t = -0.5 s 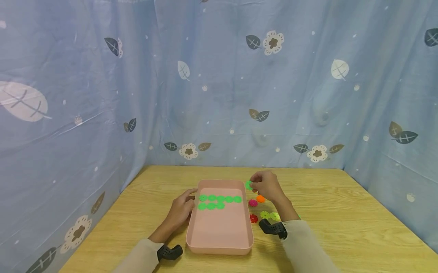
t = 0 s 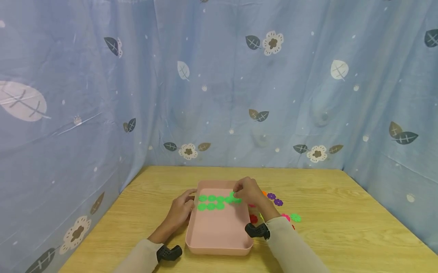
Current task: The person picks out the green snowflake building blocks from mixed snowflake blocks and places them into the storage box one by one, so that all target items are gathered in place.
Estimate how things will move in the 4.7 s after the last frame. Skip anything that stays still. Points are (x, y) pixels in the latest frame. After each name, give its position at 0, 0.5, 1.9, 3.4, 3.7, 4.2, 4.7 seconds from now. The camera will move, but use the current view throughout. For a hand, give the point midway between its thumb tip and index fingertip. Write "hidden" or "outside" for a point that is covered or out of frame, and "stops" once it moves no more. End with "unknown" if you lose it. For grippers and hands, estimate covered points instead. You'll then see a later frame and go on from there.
green snowflake block: (233, 196) (229, 205) stops
right hand: (235, 196) (231, 205) (232, 200) (261, 193) (272, 197) (290, 209) (293, 213)

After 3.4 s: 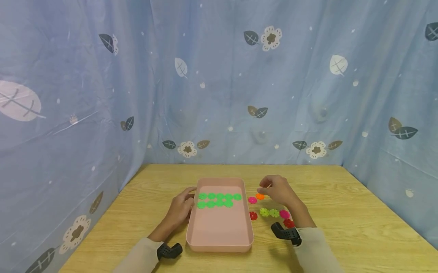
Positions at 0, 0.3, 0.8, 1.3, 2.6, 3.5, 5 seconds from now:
green snowflake block: (295, 214) (295, 214) (295, 214) (292, 210) (276, 190) (241, 191) (238, 204)
right hand: (261, 190) (271, 194) (290, 205) (293, 209) (279, 191) (243, 190) (240, 203)

